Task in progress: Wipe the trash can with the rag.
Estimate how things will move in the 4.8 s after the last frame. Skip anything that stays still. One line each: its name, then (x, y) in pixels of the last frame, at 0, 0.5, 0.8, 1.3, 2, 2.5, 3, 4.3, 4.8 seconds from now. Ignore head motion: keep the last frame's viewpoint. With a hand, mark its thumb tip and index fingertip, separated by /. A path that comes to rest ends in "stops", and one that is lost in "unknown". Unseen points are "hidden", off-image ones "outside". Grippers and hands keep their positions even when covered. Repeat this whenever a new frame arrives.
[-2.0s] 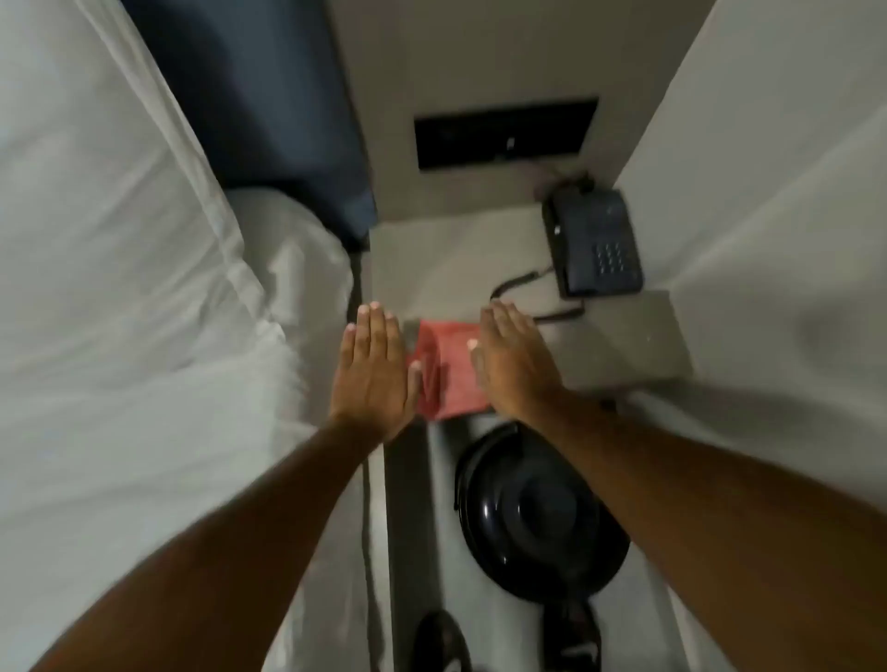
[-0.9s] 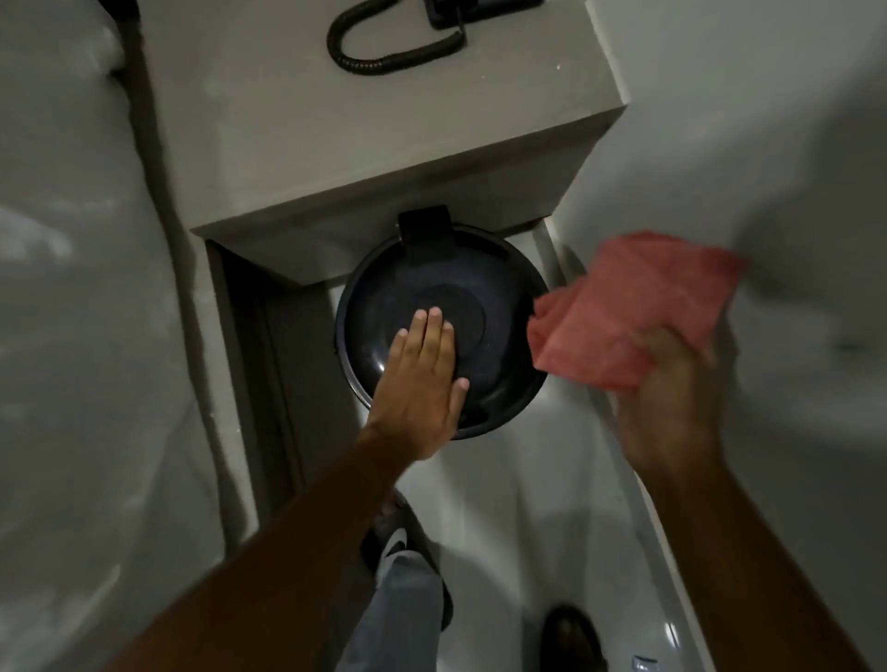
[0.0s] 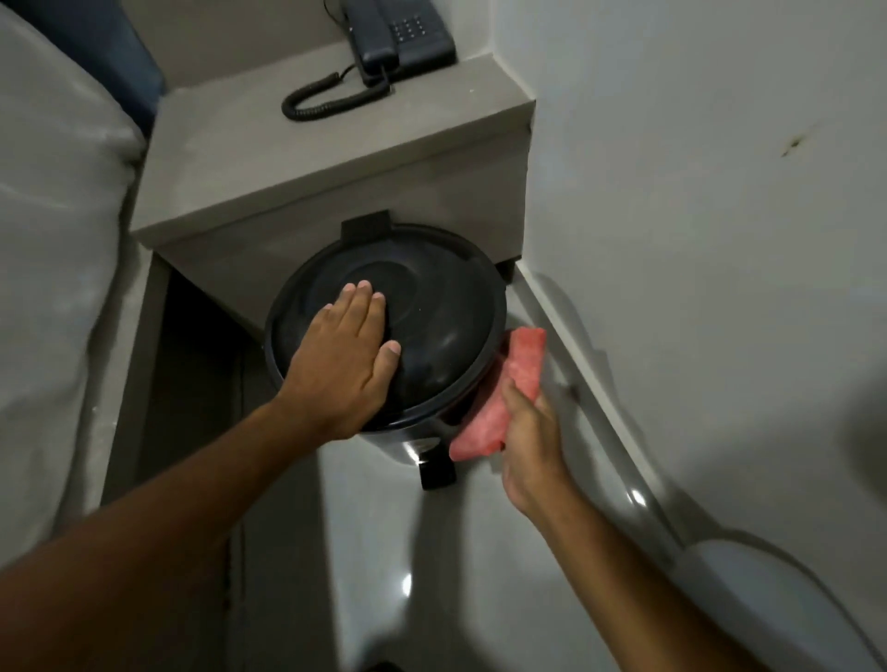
pink-red cloth rag: (503, 392) (543, 385) (520, 372) (468, 308) (488, 413) (492, 421) (477, 335) (502, 390) (501, 376)
black pedal trash can: (389, 335) (391, 366) (383, 382) (400, 386) (390, 368) (394, 366) (402, 373) (393, 334) (382, 336)
left hand: (396, 342)/(375, 295) (380, 382)/(362, 274) (307, 381)/(312, 285) (338, 379)/(343, 279) (335, 363)/(348, 281) (343, 361)/(349, 277) (347, 361)/(347, 274) (393, 433)/(326, 371) (368, 435)/(389, 312)
right hand: (499, 375)/(493, 357) (556, 367)/(560, 350) (503, 388)/(527, 360) (427, 290)/(418, 278) (419, 448)/(458, 403) (437, 414)/(475, 387) (423, 328)/(434, 298) (488, 395)/(497, 368) (493, 374)/(490, 352)

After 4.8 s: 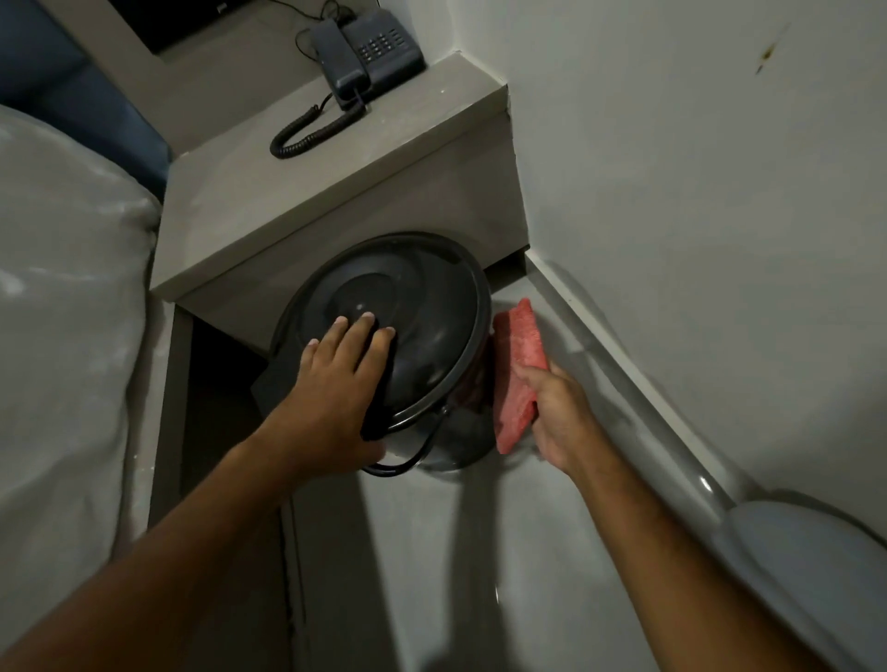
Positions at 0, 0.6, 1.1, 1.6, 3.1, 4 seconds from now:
pink-red cloth rag: (517, 371) (500, 378) (504, 396) (457, 327) (465, 368) (518, 331)
black pedal trash can: (392, 349) (399, 353) (396, 361) (450, 430) (393, 383) (405, 363)
left hand: (387, 450)/(389, 324) (363, 409)/(336, 299) (343, 415)/(321, 307) (348, 352)/(332, 377) (306, 373)/(285, 385) (372, 387)/(382, 317)
right hand: (509, 370)/(502, 349) (491, 370)/(502, 343) (492, 333)/(484, 330) (413, 349)/(400, 316) (416, 435)/(419, 374) (528, 338)/(513, 328)

